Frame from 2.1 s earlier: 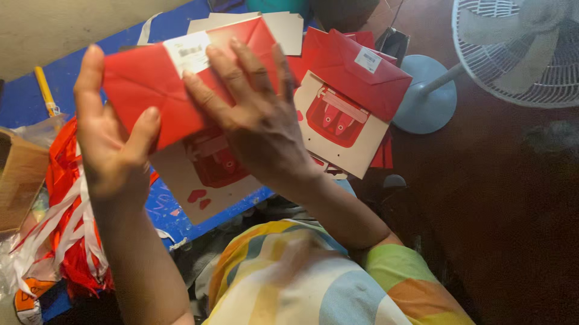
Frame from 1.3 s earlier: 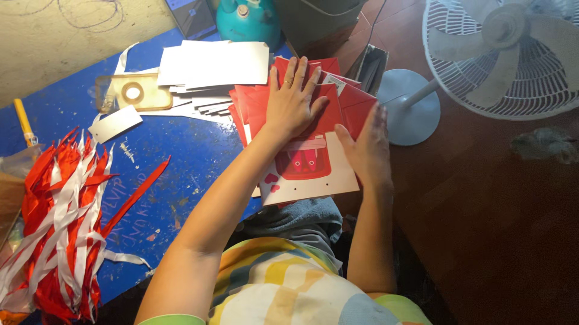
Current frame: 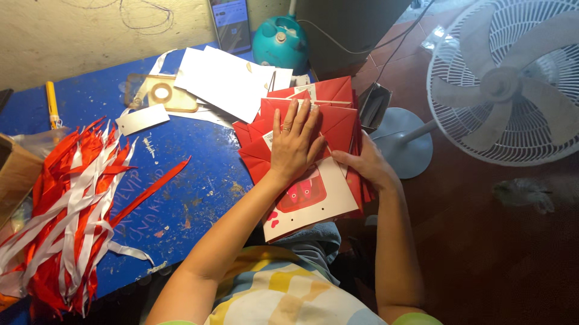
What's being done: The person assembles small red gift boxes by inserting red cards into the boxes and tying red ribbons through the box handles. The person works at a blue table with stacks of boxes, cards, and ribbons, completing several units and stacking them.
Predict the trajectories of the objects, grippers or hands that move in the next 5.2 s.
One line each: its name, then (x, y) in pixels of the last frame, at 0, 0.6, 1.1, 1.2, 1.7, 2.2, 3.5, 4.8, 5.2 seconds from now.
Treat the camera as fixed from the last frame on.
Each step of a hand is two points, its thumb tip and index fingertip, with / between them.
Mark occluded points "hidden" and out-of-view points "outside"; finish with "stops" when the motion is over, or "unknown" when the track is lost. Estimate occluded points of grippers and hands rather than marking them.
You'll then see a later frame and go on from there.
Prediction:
red and cream printed gift bag: (299, 181) (296, 183) (336, 183) (328, 184) (181, 188) (176, 189) hidden hidden hidden
thick stack of folded red gift bags: (303, 153) (299, 161) (315, 156) (297, 160) outside (7, 205) (65, 181) (75, 180) (110, 172)
grey-brown cardboard insert: hidden hidden hidden hidden hidden hidden (110, 115) (90, 138) (90, 138)
grey-brown cardboard insert: hidden hidden hidden hidden hidden (35, 174) (36, 164) (46, 187) (46, 187)
loose pile of white cards: (226, 83) (226, 83) (212, 96) (202, 105) (206, 84) stops
left hand: (323, 138)/(315, 106) (348, 151)/(345, 116) (401, 153)/(391, 100) (394, 162)/(379, 105) (181, 153)/(105, 148) (156, 169)/(103, 165) (134, 162)/(127, 140) (39, 176)/(45, 115) (182, 133)/(138, 103)
right hand: (334, 153)/(341, 131) (339, 168)/(342, 147) (386, 170)/(395, 136) (382, 173)/(390, 134) (182, 157)/(169, 127) (154, 169)/(120, 116) (177, 160)/(178, 148) (183, 193)/(152, 117) (179, 181)/(164, 112)

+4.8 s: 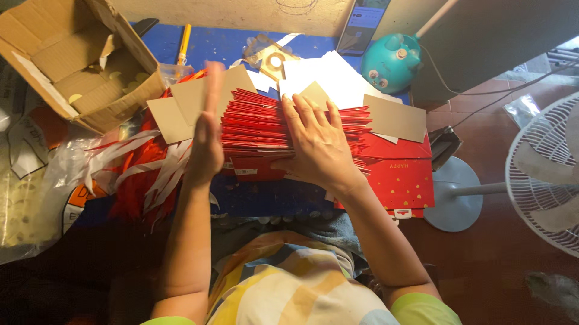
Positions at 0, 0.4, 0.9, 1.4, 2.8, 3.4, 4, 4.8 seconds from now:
left hand: (205, 111)/(215, 63) (307, 118)/(274, 78) (311, 168)/(293, 94) (327, 170)/(329, 96) (332, 174)/(331, 98) (328, 175)/(332, 99) (327, 150)/(339, 87) (321, 164)/(329, 101)
right hand: (275, 168)/(286, 94) (274, 156)/(292, 93) (323, 170)/(344, 107) (405, 134)/(373, 97) (427, 152)/(413, 105) (394, 148)/(361, 112) (190, 184)/(217, 162) (200, 162)/(211, 100)

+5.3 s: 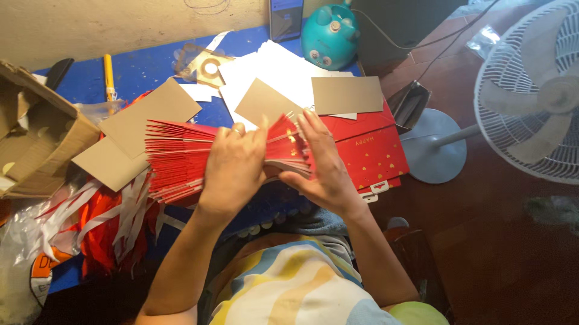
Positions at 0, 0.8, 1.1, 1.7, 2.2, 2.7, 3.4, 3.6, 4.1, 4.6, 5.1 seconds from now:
thick stack of folded red gift bags: (231, 160) (235, 167) (236, 168) (237, 165) (239, 161) (213, 171) (206, 171) (205, 168) (210, 184) (211, 186) (209, 179)
grey-brown cardboard insert: (149, 116) (149, 116) (149, 116) (149, 116) (149, 116) (148, 109) (152, 112) (163, 94) (146, 103) (176, 85) (221, 108)
grey-brown cardboard insert: (109, 162) (109, 162) (109, 162) (109, 162) (109, 162) (109, 162) (109, 162) (109, 162) (103, 145) (155, 92) (211, 113)
grey-brown cardboard insert with white cards: (267, 105) (265, 103) (266, 97) (285, 65) (297, 81) (310, 84) stops
loose pile of white cards: (270, 79) (264, 76) (260, 73) (276, 74) (277, 64) (270, 64) stops
left hand: (262, 165)/(262, 118) (267, 168)/(266, 144) (266, 169)/(266, 144) (272, 166)/(270, 147) (271, 161)/(269, 146) (250, 170)/(247, 166) (242, 166)/(240, 158) (241, 168)/(239, 157) (247, 188)/(241, 164) (247, 190)/(241, 166) (242, 178)/(241, 156)
right hand: (287, 172)/(304, 117) (272, 111)/(295, 84) (280, 98)/(282, 98) (310, 79)/(319, 67) (302, 92)/(304, 82) (198, 118)/(184, 97) (185, 122)/(154, 99) (185, 102)/(177, 94) (178, 126)/(141, 117) (183, 84)/(173, 82) (234, 111)/(233, 105)

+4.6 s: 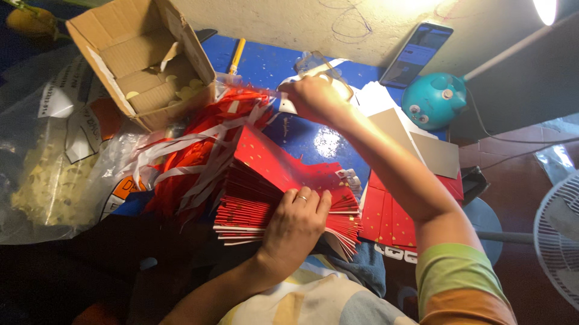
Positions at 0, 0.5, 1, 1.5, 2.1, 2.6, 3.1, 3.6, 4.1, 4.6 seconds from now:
thick stack of folded red gift bags: (288, 197) (288, 190) (289, 188) (288, 188) (288, 187) (289, 187) (289, 186) (289, 182) (286, 181) (277, 186)
grey-brown cardboard insert: (288, 97) (313, 131) (334, 138) (333, 141) (390, 131) (390, 125) (400, 130) stops
grey-brown cardboard insert: (286, 102) (317, 136) (342, 144) (341, 148) (397, 139) hidden hidden hidden hidden hidden
left hand: (317, 214)/(321, 191) (317, 202)/(324, 182) (320, 196)/(328, 181) (323, 208)/(331, 177) (319, 203)/(331, 177) (318, 202)/(332, 176) (320, 201)/(331, 174) (322, 193)/(330, 178) (320, 194)/(322, 186) (312, 206)/(316, 199)
right hand: (292, 98)/(282, 92) (319, 136)/(320, 130) (347, 150)/(342, 141) (337, 151)/(330, 143) (405, 135)/(412, 122) (372, 168)/(393, 133) (378, 253)/(374, 164) (329, 221)/(368, 160) (325, 214)/(338, 189) (315, 225)/(336, 199)

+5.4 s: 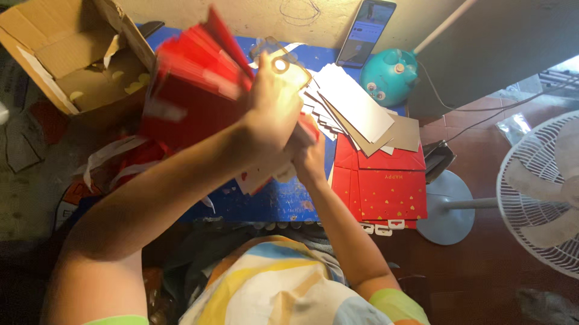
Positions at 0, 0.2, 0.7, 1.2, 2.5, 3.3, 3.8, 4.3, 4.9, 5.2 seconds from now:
red and cream printed gift bag: hidden (225, 94) (237, 93) (234, 96) (224, 104) stops
thick stack of folded red gift bags: (231, 104) (231, 90) (236, 101) (234, 102) (221, 108) stops
stack of red gift bags with gold hearts: (380, 181) (380, 181) (380, 181) (380, 181) (386, 196) (392, 202) (387, 203) (385, 202) (384, 198) (380, 194)
left hand: (279, 124)/(281, 106) (293, 79)/(291, 78) (276, 118)/(275, 98) (266, 114)/(265, 95) (347, 181)/(338, 162) (345, 185)/(348, 174) (330, 172)/(336, 166) (328, 173)/(335, 168) (335, 169)/(344, 163) (335, 168)/(343, 162)
right hand: (285, 134)/(290, 115) (293, 107)/(289, 96) (283, 105)/(272, 105) (306, 125)/(299, 119) (409, 200)/(410, 204) (443, 215)/(442, 205) (416, 218)/(434, 205) (414, 221)/(424, 209) (412, 122)/(432, 106) (398, 97)/(431, 81)

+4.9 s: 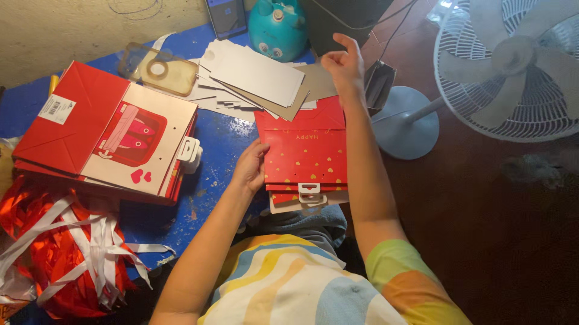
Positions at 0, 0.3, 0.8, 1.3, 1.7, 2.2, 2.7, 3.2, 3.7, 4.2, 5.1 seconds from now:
stack of red gift bags with gold hearts: (306, 152) (301, 150) (305, 150) (307, 152) (326, 142) (370, 141) (387, 150) (330, 106) (260, 131) (279, 143) (261, 148)
grey-brown cardboard insert: (317, 82) (317, 82) (317, 82) (317, 82) (325, 63) (324, 73) hidden hidden hidden hidden hidden
loose pile of white cards: (233, 84) (233, 84) (233, 84) (233, 84) (233, 84) (233, 84) (247, 80) (234, 76) stops
left hand: (270, 138)/(278, 127) (269, 137)/(276, 127) (266, 141)/(275, 130) (264, 142)/(274, 133) (283, 147)/(292, 137) (290, 135)/(284, 114) (313, 95)/(321, 64) (279, 102)/(266, 72) (240, 141)/(220, 105) (240, 149)/(231, 122) (216, 164)/(203, 159)
right hand: (320, 53)/(333, 26) (295, 33)/outside (334, 55)/(343, 44) (349, 112)/(349, 121) (344, 124)/(349, 99) (386, 131)/(393, 97) (398, 137)/(400, 106) (356, 115)/(343, 71) (309, 148)/(300, 101) (318, 156)/(354, 109) (326, 145)/(332, 129)

